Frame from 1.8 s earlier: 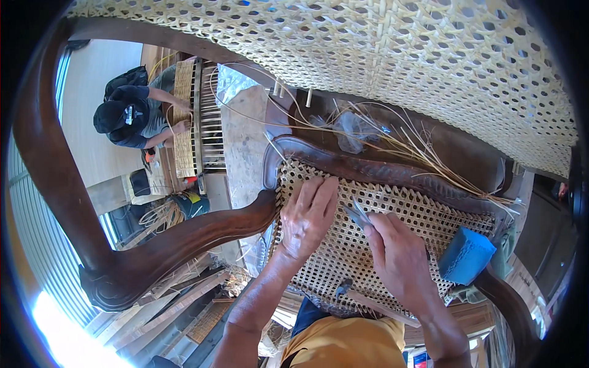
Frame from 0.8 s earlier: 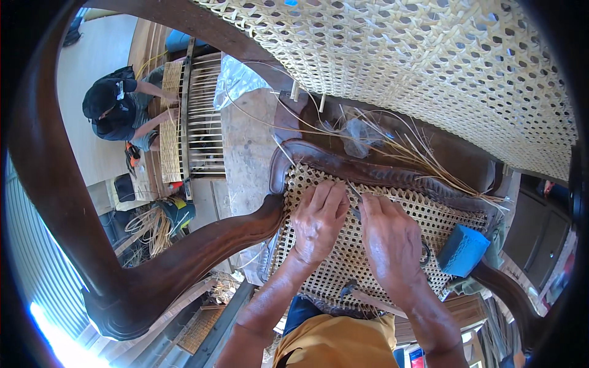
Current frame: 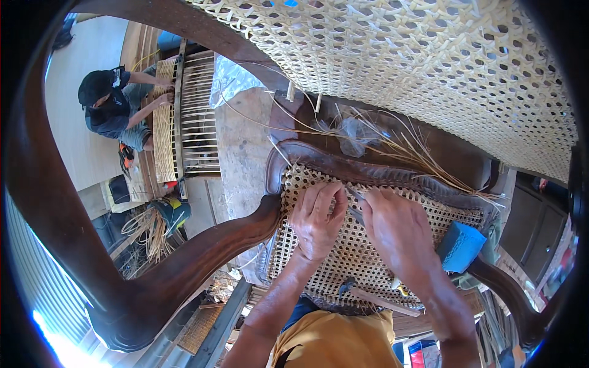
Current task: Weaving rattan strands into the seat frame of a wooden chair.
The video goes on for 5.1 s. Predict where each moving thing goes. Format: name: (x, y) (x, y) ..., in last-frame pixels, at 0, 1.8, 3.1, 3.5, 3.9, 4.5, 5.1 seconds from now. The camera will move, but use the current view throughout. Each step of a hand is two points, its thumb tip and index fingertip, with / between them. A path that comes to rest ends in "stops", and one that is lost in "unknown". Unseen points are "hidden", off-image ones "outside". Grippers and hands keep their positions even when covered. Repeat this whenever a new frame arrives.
small knife with dark wrapped handle: (359, 196) (361, 206) (339, 260) (353, 270) stops
left hand: (337, 190)/(337, 183) (335, 194)/(337, 184) (330, 194)/(339, 177) (308, 228)/(314, 217) (329, 208)/(334, 187) (335, 198)/(332, 173) (326, 185)/(326, 165)
right hand: (369, 207)/(374, 205) (368, 220)/(372, 212) (340, 265)/(346, 259) (336, 242)/(343, 222) (364, 257)/(367, 245) (395, 293)/(399, 285) (490, 276)/(487, 273)

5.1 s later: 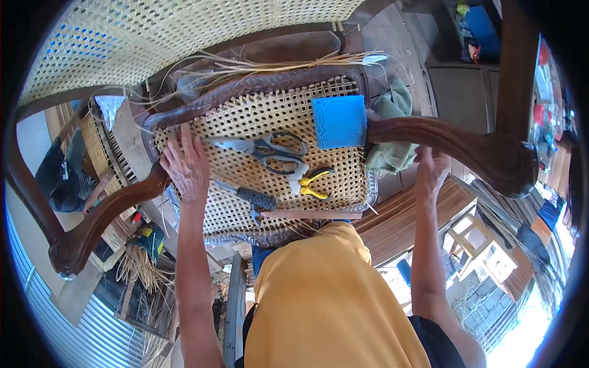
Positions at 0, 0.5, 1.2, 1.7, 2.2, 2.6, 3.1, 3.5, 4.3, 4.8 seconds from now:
small clear plastic bag: (191, 85) (191, 85) (191, 85) (202, 85) (209, 72) stops
short rattan peg: hidden hidden hidden hidden hidden hidden hidden hidden (179, 100) (199, 116)
left hand: (196, 137)/(183, 122) (196, 140)/(184, 122) (200, 142)/(187, 126) (206, 142)/(192, 125) (211, 143)/(195, 124) (202, 146)/(191, 127) (198, 146)/(187, 127) (198, 145)/(187, 126) (215, 142)/(196, 125) (211, 148)/(195, 127)
right hand: (424, 141)/(420, 140) (328, 200)/(327, 194) (219, 85)/(213, 78) (205, 90)/(219, 85) (223, 84)/(218, 74) (302, 75)/(301, 64) (279, 135)/(274, 123) (233, 160)/(231, 154) (181, 111)/(184, 107) (209, 118)/(205, 109)

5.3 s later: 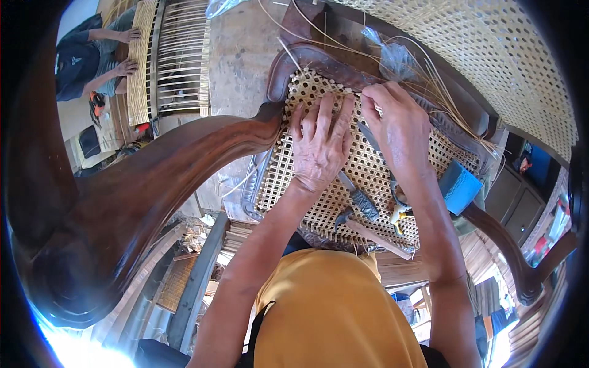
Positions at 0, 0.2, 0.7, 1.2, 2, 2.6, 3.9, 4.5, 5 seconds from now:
short rattan peg: (358, 93) (359, 95) (357, 92) (358, 93) (352, 95) (374, 102) (354, 99) stops
left hand: (344, 127)/(350, 97) (347, 128)/(351, 96) (345, 128)/(351, 96) (344, 128)/(351, 96) (342, 130)/(348, 100) (337, 133)/(345, 104) (344, 138)/(349, 107) (343, 139)/(349, 109) (334, 137)/(344, 111)
right hand: (369, 101)/(370, 93) (370, 101)/(372, 94) (365, 101)/(367, 94) (371, 103)/(370, 96) (371, 114)/(364, 104) (385, 114)/(386, 107) (365, 112)/(366, 102) stops

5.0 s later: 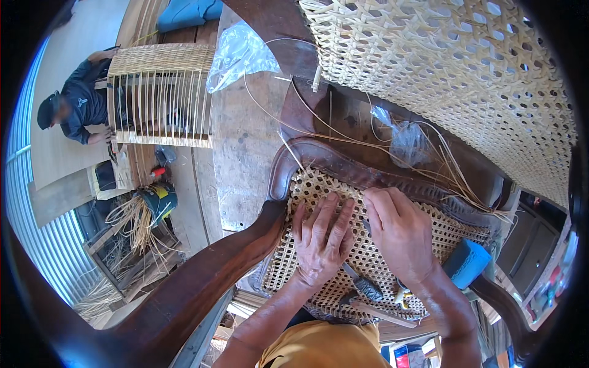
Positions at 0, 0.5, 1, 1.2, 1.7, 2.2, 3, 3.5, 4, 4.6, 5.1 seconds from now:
large scissors with dark handles: (369, 228) (369, 228) (369, 228) (369, 228) (369, 228) (369, 228) (369, 228) (369, 228) (369, 228) (369, 228) (403, 270)
small wooden-handled hammer: (377, 313) (377, 313) (377, 313) (377, 313) (370, 301) (398, 222) (391, 272) (394, 289) (396, 302) stops
thin protruding rattan strand: (244, 275) (244, 275) (244, 275) (244, 275) (244, 275) (244, 275) (244, 275) (245, 259) (236, 281) (248, 275) (269, 235)
left hand: (340, 225)/(351, 202) (344, 225)/(350, 200) (337, 206)/(349, 185) (334, 202)/(350, 185) (332, 200)/(348, 183) (338, 199)/(350, 178) (334, 204)/(346, 184) (280, 239)/(273, 230) (281, 240)/(277, 229) (291, 285)/(289, 279) (266, 241)/(258, 241)
right hand: (371, 206)/(372, 199) (371, 215)/(364, 193) (432, 245)/(437, 227) (420, 291)/(423, 284) (373, 301)/(378, 294) (396, 231)/(407, 200) (395, 274)/(404, 255) (395, 293)/(402, 283) (319, 264)/(323, 254) (413, 283)/(422, 273) (395, 294)/(404, 279)

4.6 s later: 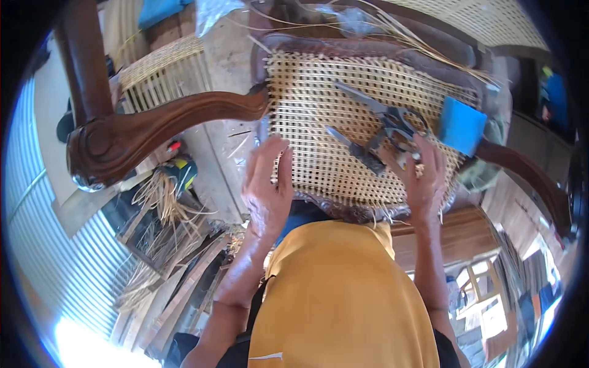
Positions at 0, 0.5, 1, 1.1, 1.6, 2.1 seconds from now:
large scissors with dark handles: (387, 113) (391, 130) (307, 166) (305, 167) (300, 167) (296, 169)
thin protruding rattan strand: (241, 144) (259, 117) (269, 110) (268, 112) (265, 116) (264, 117)
left hand: (282, 152)/(277, 142) (258, 125)/(253, 130) (264, 119)/(266, 120) (262, 123)/(266, 122) (260, 128)/(260, 125) (259, 129)/(259, 124)
right hand: (413, 154)/(418, 139) (394, 160)/(399, 145) (306, 181)/(312, 194) (305, 180)/(309, 195) (301, 174)/(305, 194) (295, 177)/(301, 193)

